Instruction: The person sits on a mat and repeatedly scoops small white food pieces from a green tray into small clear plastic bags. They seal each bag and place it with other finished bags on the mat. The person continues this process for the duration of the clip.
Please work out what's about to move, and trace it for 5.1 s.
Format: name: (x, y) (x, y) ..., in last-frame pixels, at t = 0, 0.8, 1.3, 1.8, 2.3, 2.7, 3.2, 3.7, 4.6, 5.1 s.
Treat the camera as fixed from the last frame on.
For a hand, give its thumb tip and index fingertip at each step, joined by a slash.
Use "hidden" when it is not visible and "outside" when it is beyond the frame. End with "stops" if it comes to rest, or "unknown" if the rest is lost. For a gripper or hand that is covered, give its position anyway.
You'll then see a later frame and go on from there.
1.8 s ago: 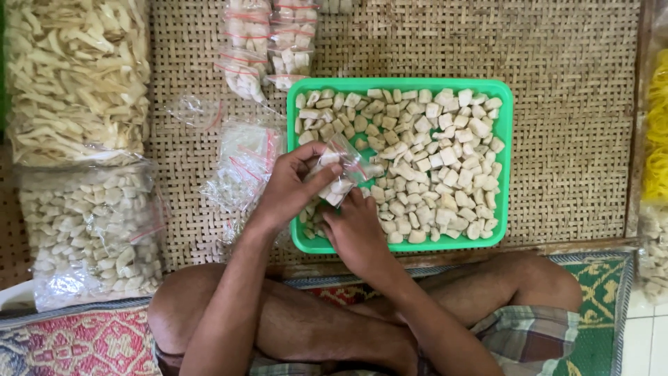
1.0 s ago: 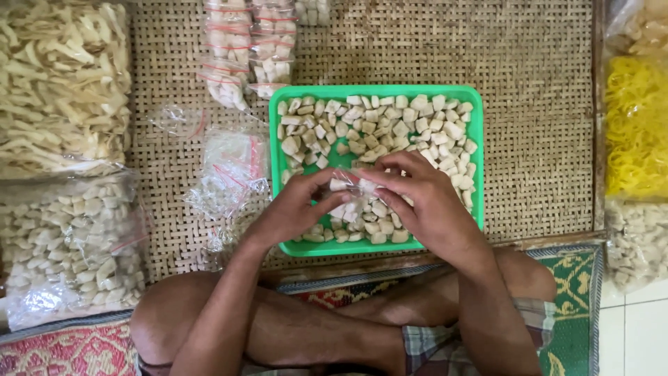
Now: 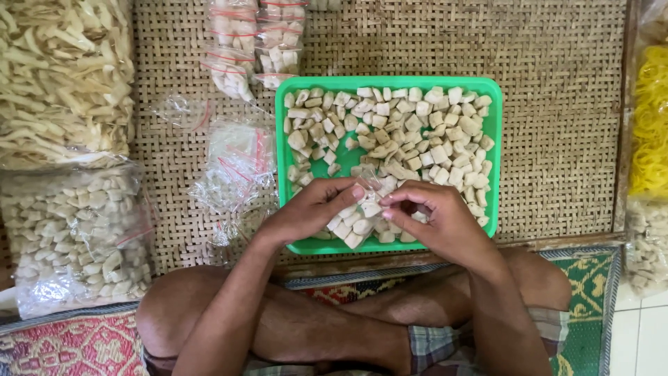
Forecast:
small clear zip bag of white pieces: (359, 212) (340, 178) (321, 167) (333, 174) (343, 187) (348, 193) (352, 207) (364, 206) (373, 206) (352, 12)
left hand: (365, 188)/(382, 183) (353, 189)/(355, 168) (338, 169)/(342, 149) (347, 179)/(351, 161) (358, 196)/(364, 177) (365, 197)/(369, 190) (370, 197)/(379, 199) (366, 180)/(378, 177) (372, 203)/(372, 171) (385, 234)/(397, 200)
right hand: (387, 214)/(375, 204) (394, 180)/(391, 163) (371, 203)/(370, 200) (358, 219)/(361, 212) (370, 181)/(366, 174) (372, 195)/(364, 192) (382, 204)/(373, 206) (375, 198)/(381, 191) (385, 190)/(378, 183) outside

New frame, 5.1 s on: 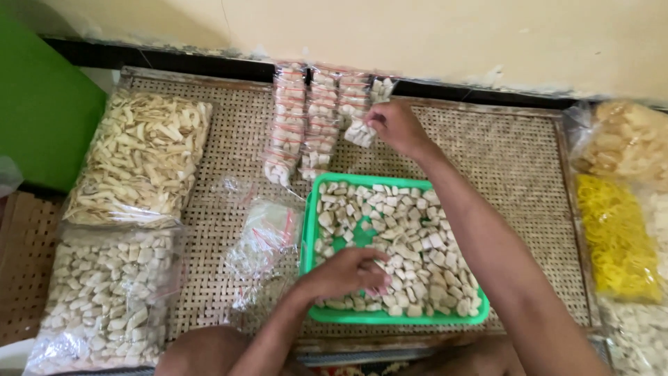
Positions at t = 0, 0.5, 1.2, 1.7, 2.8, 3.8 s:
small clear zip bag of white pieces: (361, 129) (354, 120) (336, 143) stops
small clear zip bag: hidden hidden hidden hidden (250, 253) (358, 293)
left hand: (380, 282)/(389, 258) (386, 276)/(393, 261) (371, 271)/(381, 243) (296, 275)/(298, 261) (250, 264)/(249, 265) (335, 298)/(341, 282)
right hand: (367, 122)/(365, 122) (359, 117)/(355, 113) (402, 153)/(402, 148) (391, 299)/(392, 297) (377, 291)/(379, 282) (381, 296)/(390, 279)

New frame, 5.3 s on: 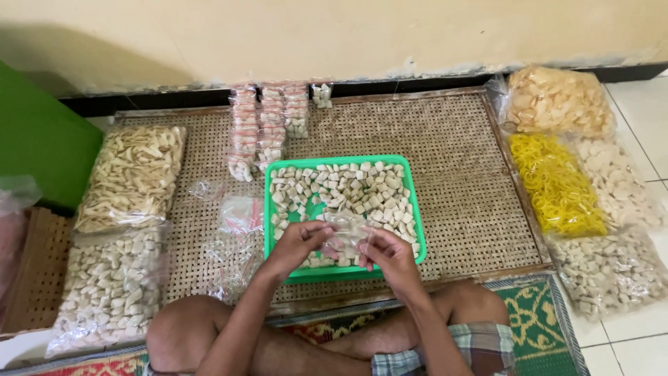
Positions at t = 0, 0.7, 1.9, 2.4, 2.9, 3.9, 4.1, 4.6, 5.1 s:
small clear zip bag: (347, 237) (341, 215) (335, 219) (341, 223) (349, 237) (348, 214) (348, 213) (350, 210) (311, 194)
small white food piece: hidden hidden hidden (369, 205) (357, 210) (334, 222) (334, 221) (335, 220) (309, 206)
left hand: (333, 231)/(341, 226) (325, 198)/(331, 207) (350, 231)/(349, 200) (353, 236)/(345, 204) (362, 240)/(353, 209) (334, 208)/(340, 206) (329, 204)/(338, 202) (334, 216)/(335, 213) (304, 198)/(309, 199)
right hand: (362, 249)/(361, 231) (367, 229)/(358, 203) (393, 190)/(386, 185) (368, 216)/(372, 201) (349, 243)/(346, 238) (350, 233)/(340, 221) (352, 228)/(346, 221) (358, 232)/(349, 223) (375, 205)/(372, 203)

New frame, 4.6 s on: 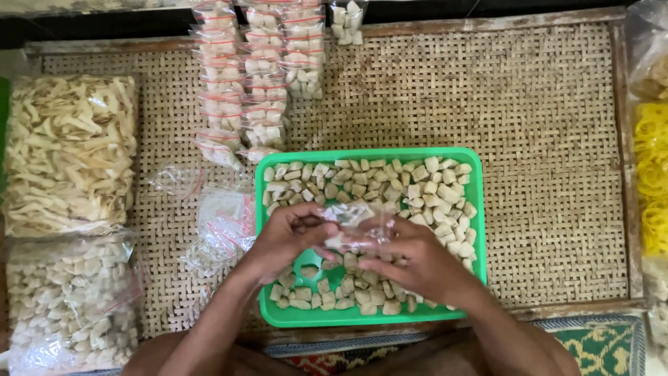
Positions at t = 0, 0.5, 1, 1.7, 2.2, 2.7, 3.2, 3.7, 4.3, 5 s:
small clear zip bag: (357, 225) (301, 198) (344, 216) (351, 233) (355, 237) (362, 237) (360, 236) (365, 236) (365, 241) (363, 247)
small white food piece: (334, 239) (298, 217) (327, 230) hidden hidden hidden hidden hidden hidden hidden
small white food piece: hidden hidden (392, 220) (360, 230) (358, 240) (355, 244) (352, 237) (356, 236) (347, 240) (337, 241)
left hand: (333, 231)/(336, 222) (289, 208)/(298, 203) (325, 220)/(331, 212) (345, 248)/(353, 231) (340, 258)/(346, 240) (342, 247)/(349, 237) (343, 248)/(350, 235) (346, 258)/(358, 238) (347, 259)/(356, 236) (344, 257)/(357, 242)
right hand: (366, 264)/(353, 250) (393, 204)/(389, 198) (393, 230)/(401, 216) (372, 236)/(371, 228) (376, 245)/(368, 231) (370, 256)/(357, 234) (365, 246)/(364, 236) (365, 246)/(364, 230) (375, 239)/(363, 236) (373, 261)/(355, 238)

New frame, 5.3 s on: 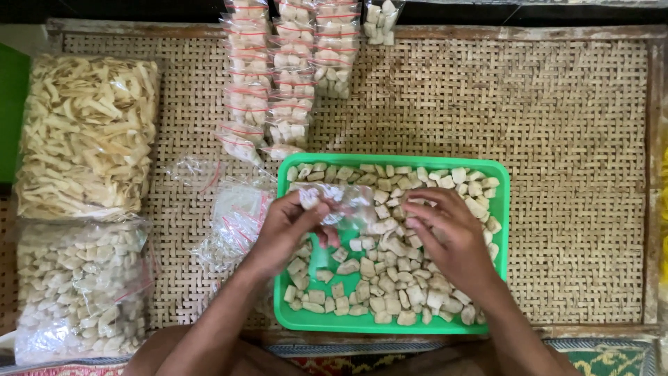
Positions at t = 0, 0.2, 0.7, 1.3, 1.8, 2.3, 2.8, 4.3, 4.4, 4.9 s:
small clear zip bag: (339, 205) (329, 184) (335, 192) (372, 212) (367, 222) (384, 234) (379, 238) (357, 208) (348, 192) (336, 187)
small white food piece: (309, 196) (302, 188) (306, 189) (344, 210) (346, 222) hidden hidden hidden hidden hidden
small white food piece: hidden hidden hidden (405, 216) (378, 217) (385, 224) (377, 223) hidden hidden hidden
left hand: (324, 211)/(332, 208) (307, 194)/(323, 190) (311, 195)/(329, 193) (361, 219)/(369, 205) (375, 237)/(376, 220) (366, 223)/(379, 246) (370, 226)/(386, 227) (345, 202)/(363, 198) (335, 194)/(347, 180) (306, 178)/(325, 173)
right hand: (412, 221)/(402, 204) (398, 222)/(382, 206) (403, 221)/(389, 210) (407, 226)/(412, 201) (394, 224)/(395, 219) (391, 231)/(395, 232) (394, 241)/(389, 240) (423, 214)/(418, 199) (424, 215)/(416, 195) (395, 223)/(391, 222)

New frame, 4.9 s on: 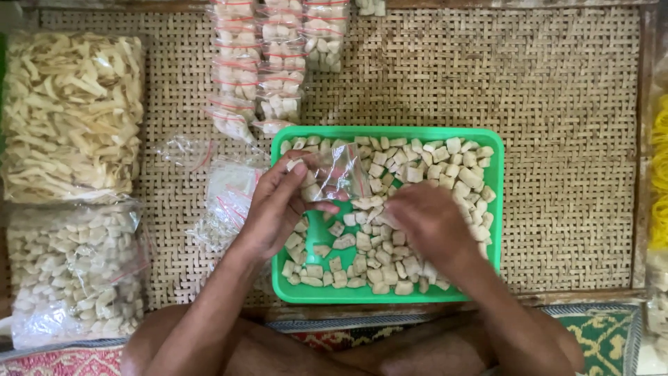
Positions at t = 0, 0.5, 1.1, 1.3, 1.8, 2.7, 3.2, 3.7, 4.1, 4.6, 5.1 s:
small clear zip bag: (332, 174) (326, 188) (329, 188) (335, 189) (364, 202) (377, 235) (378, 255) (386, 238) (392, 219) (393, 221) (388, 223)
small white food piece: hidden hidden hidden hidden (405, 201) (378, 234) (361, 255) (364, 238) (367, 218) (367, 216) (360, 217)
left hand: (301, 165)/(320, 160) (303, 167)/(317, 170) (306, 168)/(320, 169) (311, 170)/(324, 167) (366, 218)/(361, 188) (393, 238)/(397, 220) (373, 286)/(400, 217) (386, 268)/(392, 199) (383, 247)/(384, 215) (379, 241)/(377, 215) (382, 242)/(376, 214)
right hand: (393, 211)/(388, 210) (361, 225)/(355, 223) (355, 248)/(351, 242) (363, 254)/(361, 245) (416, 207)/(426, 193) (376, 262)/(382, 222) (398, 286)/(374, 267) (396, 259)/(378, 242) (409, 249)/(399, 238) (423, 255)/(400, 243) (402, 261)/(390, 243)

